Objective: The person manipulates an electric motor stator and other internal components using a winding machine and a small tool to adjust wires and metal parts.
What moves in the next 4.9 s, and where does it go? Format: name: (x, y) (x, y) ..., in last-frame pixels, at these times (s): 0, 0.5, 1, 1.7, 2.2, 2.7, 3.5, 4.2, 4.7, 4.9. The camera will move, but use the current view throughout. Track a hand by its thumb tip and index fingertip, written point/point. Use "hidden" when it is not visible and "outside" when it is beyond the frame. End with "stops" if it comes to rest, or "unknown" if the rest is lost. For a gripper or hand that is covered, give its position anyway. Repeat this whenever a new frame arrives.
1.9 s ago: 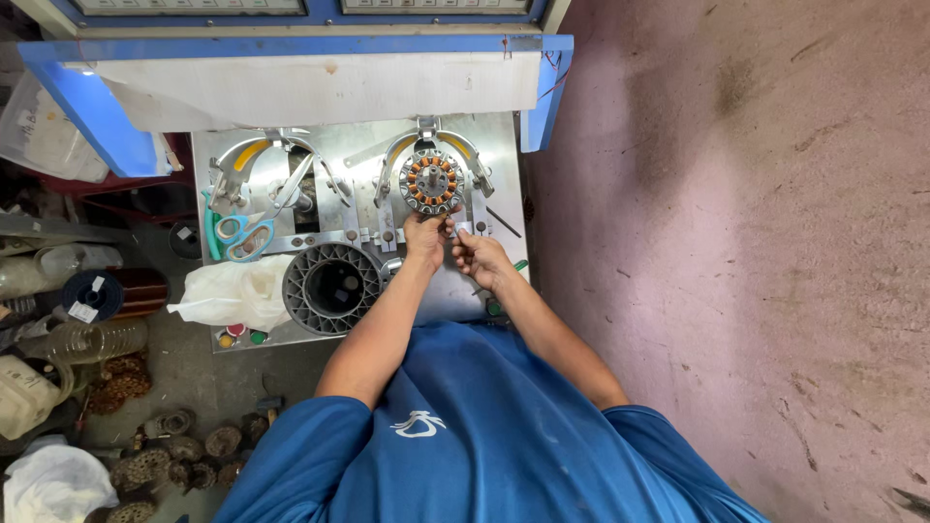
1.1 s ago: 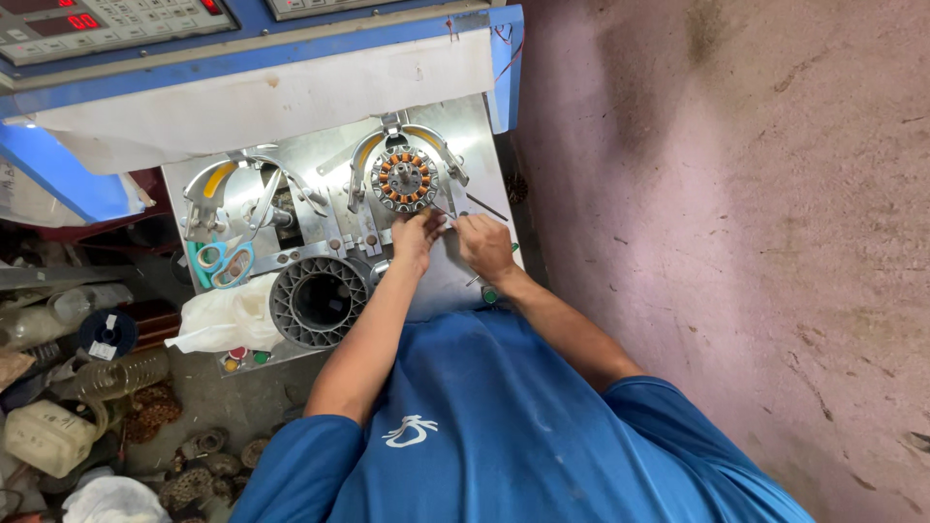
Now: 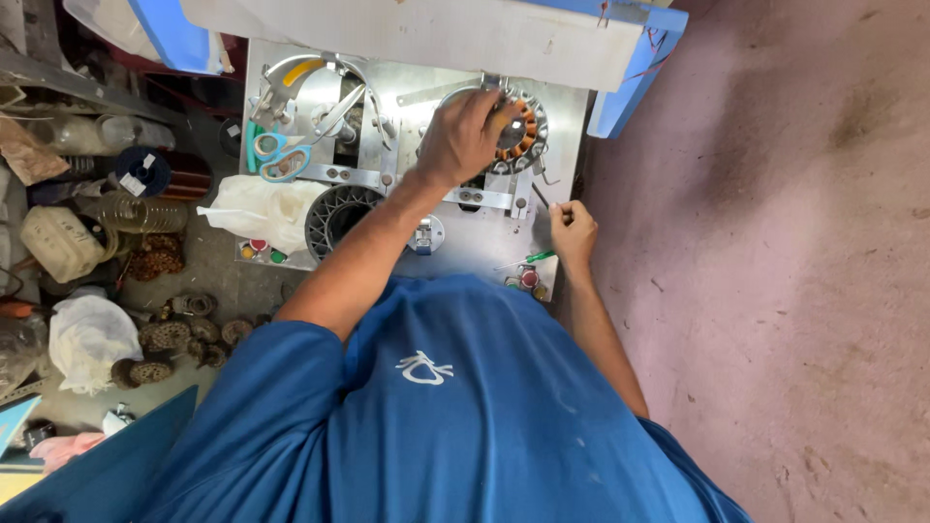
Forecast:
copper-wound motor stator: (510, 131) (399, 199) (376, 222) (394, 237) stops
small L-shaped hex key: (562, 209) (562, 183) hidden hidden (502, 257) (525, 169) hidden hidden hidden hidden
left hand: (513, 111)/(500, 99) (403, 197)/(395, 183) (381, 232)/(372, 207) (483, 103)/(472, 67) (488, 282)/(495, 285) (516, 218)/(513, 207) (456, 114)/(457, 93) (503, 42)/(506, 27) stops
right hand: (550, 204)/(558, 213) (566, 191)/(570, 182) (552, 181)/(558, 179) (554, 193)/(570, 174) (521, 238)/(546, 235) (528, 181)/(519, 176) (515, 60)/(524, 45) (500, 46)/(510, 33) (498, 38)/(503, 27) (519, 48)/(522, 38)

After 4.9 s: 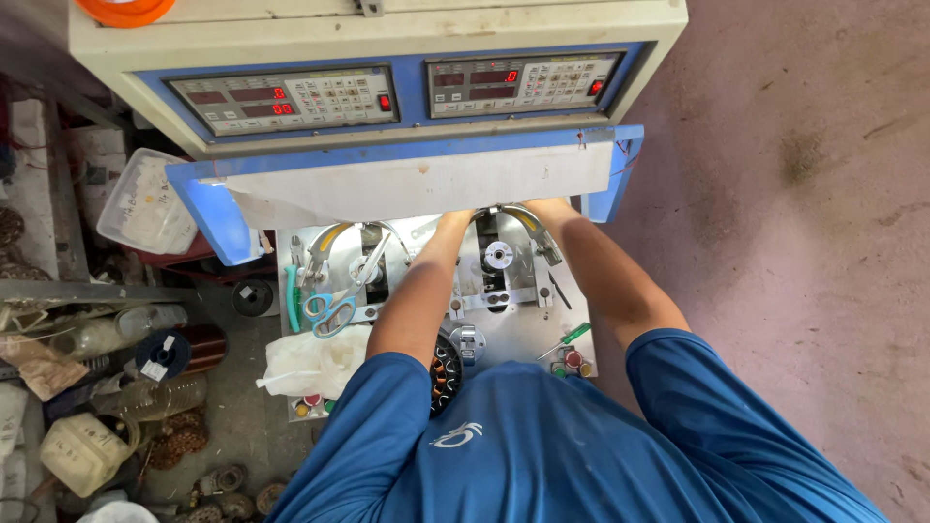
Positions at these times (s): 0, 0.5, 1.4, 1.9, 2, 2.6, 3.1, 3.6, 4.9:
left hand: (487, 170)/(485, 160) (495, 172)/(492, 162) (499, 171)/(496, 163) (498, 170)/(495, 163) (498, 167)/(494, 160) (497, 170)/(493, 164) (499, 171)/(495, 166) (499, 173)/(495, 169) (545, 337)/(546, 334)
right hand: (501, 168)/(500, 159) (493, 171)/(494, 162) (496, 170)/(497, 162) (499, 167)/(500, 160) (499, 165)/(500, 157) (499, 168)/(499, 161) (500, 170)/(499, 163) (501, 170)/(499, 165) (553, 322)/(556, 317)

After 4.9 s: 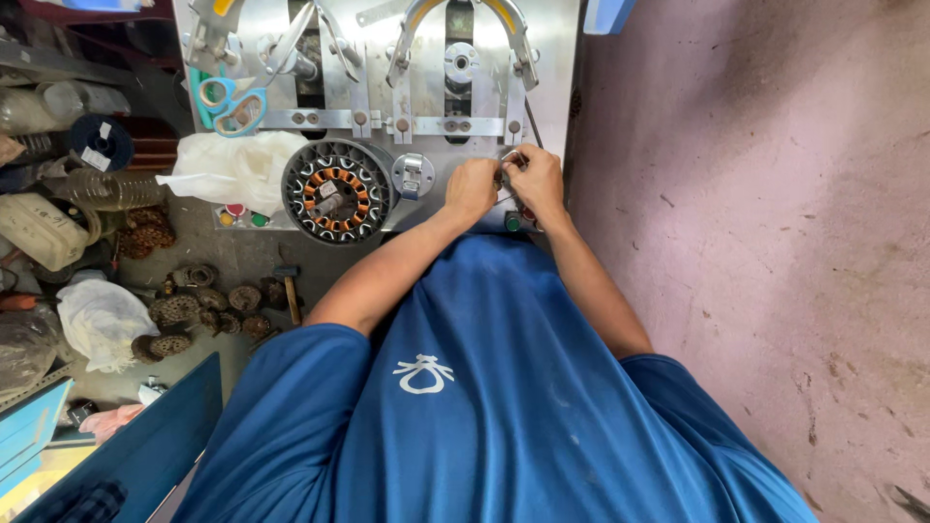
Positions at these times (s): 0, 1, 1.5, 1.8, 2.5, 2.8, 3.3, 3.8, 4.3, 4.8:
small L-shaped hex key: (509, 166) (571, 125) hidden hidden hidden hidden hidden hidden (506, 173) (506, 169)
round metal die head with raised jaw: hidden hidden hidden hidden outside (495, 138) (487, 198) (485, 170) stops
cylindrical metal die base: hidden hidden hidden hidden outside (486, 93) (483, 177) (481, 166) (480, 165) hidden
left hand: (495, 179)/(496, 176) (511, 194)/(512, 164) outside outside outside (459, 103)/(446, 91) (486, 180)/(474, 181) (482, 164)/(458, 165) (479, 199)/(458, 153) (495, 195)/(491, 139)
right hand: (506, 162)/(510, 157) (539, 126)/(549, 144) outside outside outside (492, 89)/(486, 109) (488, 169)/(485, 186) (512, 192)/(510, 194) (513, 178)/(504, 166) (510, 176)/(505, 165)

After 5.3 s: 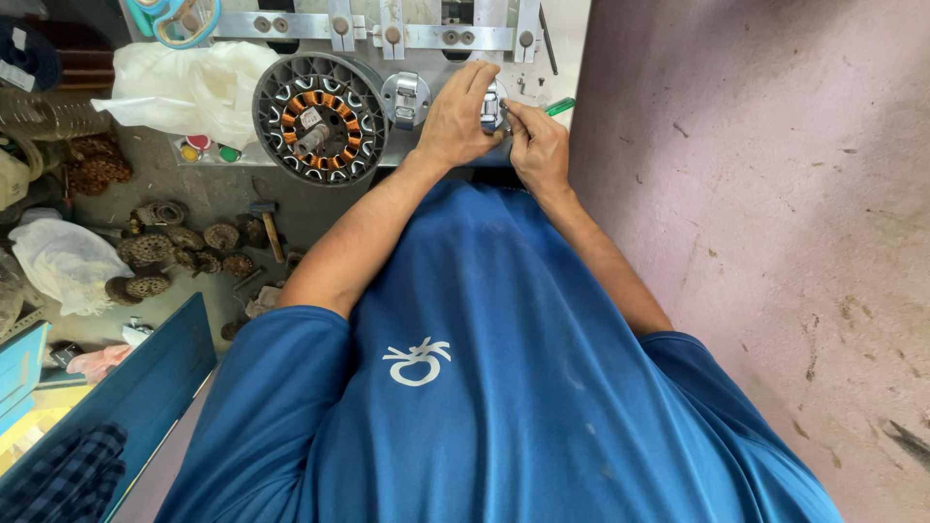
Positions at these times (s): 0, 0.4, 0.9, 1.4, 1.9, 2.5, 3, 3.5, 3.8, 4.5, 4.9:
small L-shaped hex key: (507, 110) (504, 131) (548, 84) (550, 123) (530, 105) (523, 104) (527, 96) (532, 85) (522, 96) (526, 94) (543, 89)
left hand: (500, 129)/(496, 67) (481, 132)/(500, 86) (504, 129)/(475, 67) (498, 134)/(462, 98) (507, 127)/(485, 76) (510, 129)/(493, 69) (506, 133)/(504, 68) stops
right hand: (511, 113)/(507, 99) (515, 124)/(499, 116) (554, 86)/(550, 75) (552, 134)/(542, 120) (531, 116)/(527, 96) (521, 111)/(516, 90) (543, 81)/(525, 77) (538, 87)/(542, 77) (508, 115)/(515, 83) (517, 98)/(537, 87) (539, 88)/(532, 84)

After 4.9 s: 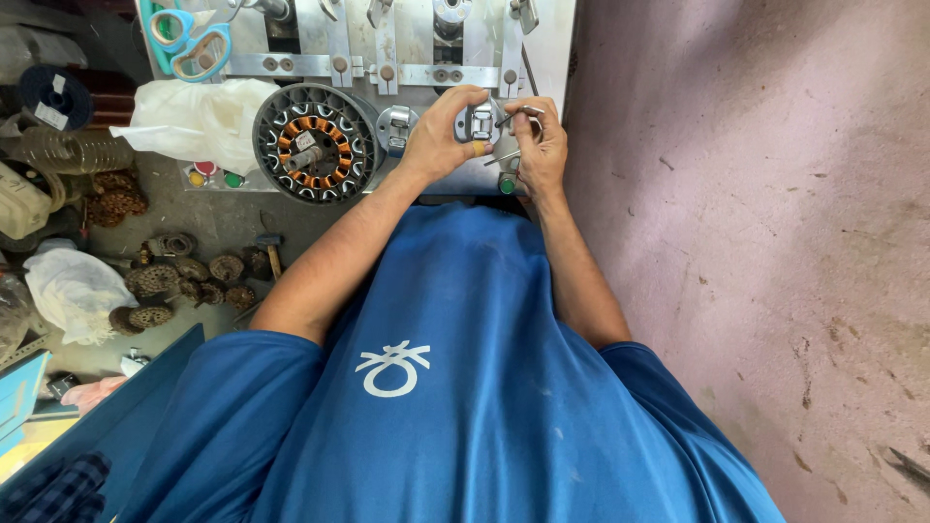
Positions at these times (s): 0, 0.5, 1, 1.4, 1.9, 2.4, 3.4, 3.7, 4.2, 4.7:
small L-shaped hex key: (520, 113) (538, 112) (530, 127) (541, 125) (504, 118) (480, 132) (490, 112) (519, 114) (496, 117) (489, 125)
round metal die head with raised jaw: (478, 122) (473, 132) (468, 143) (459, 125) (463, 131) stops
left hand: (490, 150)/(484, 96) (479, 165)/(480, 111) (486, 153)/(446, 139) (481, 124)/(454, 144) (474, 160)/(467, 106) (473, 162)/(464, 106) (470, 162)/(463, 111) stops
right hand: (517, 113)/(510, 110) (551, 105)/(547, 99) (542, 116)/(537, 112) (554, 116)/(547, 114) (509, 117)/(511, 118) (489, 132)/(480, 123) (484, 119)/(487, 113) (526, 110)/(525, 103) (495, 116)/(499, 117) (496, 122)/(489, 115)

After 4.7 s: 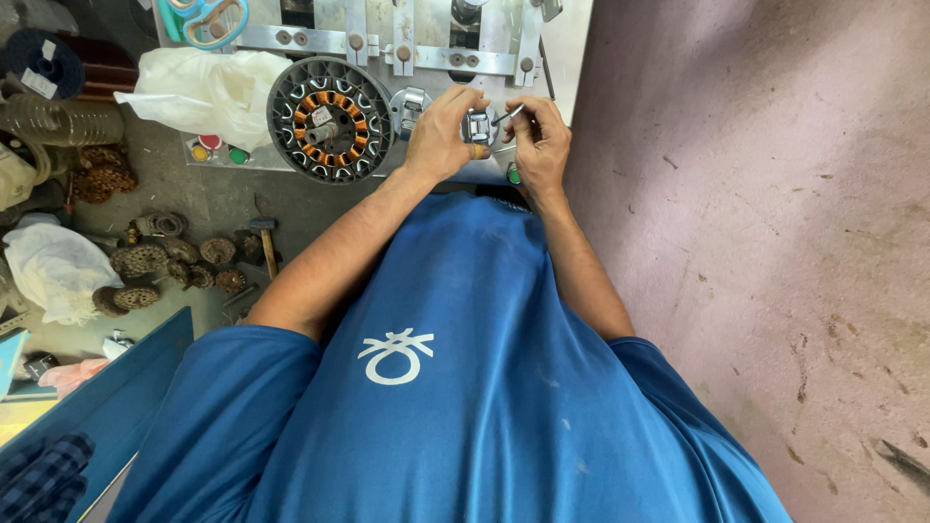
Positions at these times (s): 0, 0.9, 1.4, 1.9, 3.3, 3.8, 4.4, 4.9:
small L-shaped hex key: (509, 115) (510, 122) (544, 119) (577, 130) (632, 154) (539, 141) (517, 153) (498, 164)
round metal die head with raised jaw: (477, 126) (480, 127) (481, 127) (492, 140) hidden hidden hidden hidden
round metal die head with raised jaw: (410, 112) (410, 112) (410, 112) (410, 112) (410, 112) (410, 112) (420, 128) (474, 125)
left hand: (487, 157)/(483, 105) (489, 157)/(485, 106) (491, 157)/(488, 106) (487, 157)/(503, 103) unknown
right hand: (516, 111)/(509, 104) (501, 127)/(520, 99) (555, 112)/(563, 108) (590, 117)/(581, 116) (600, 151)/(594, 154) (492, 144)/(500, 128) (422, 155)/(413, 87) (461, 160)/(490, 92)

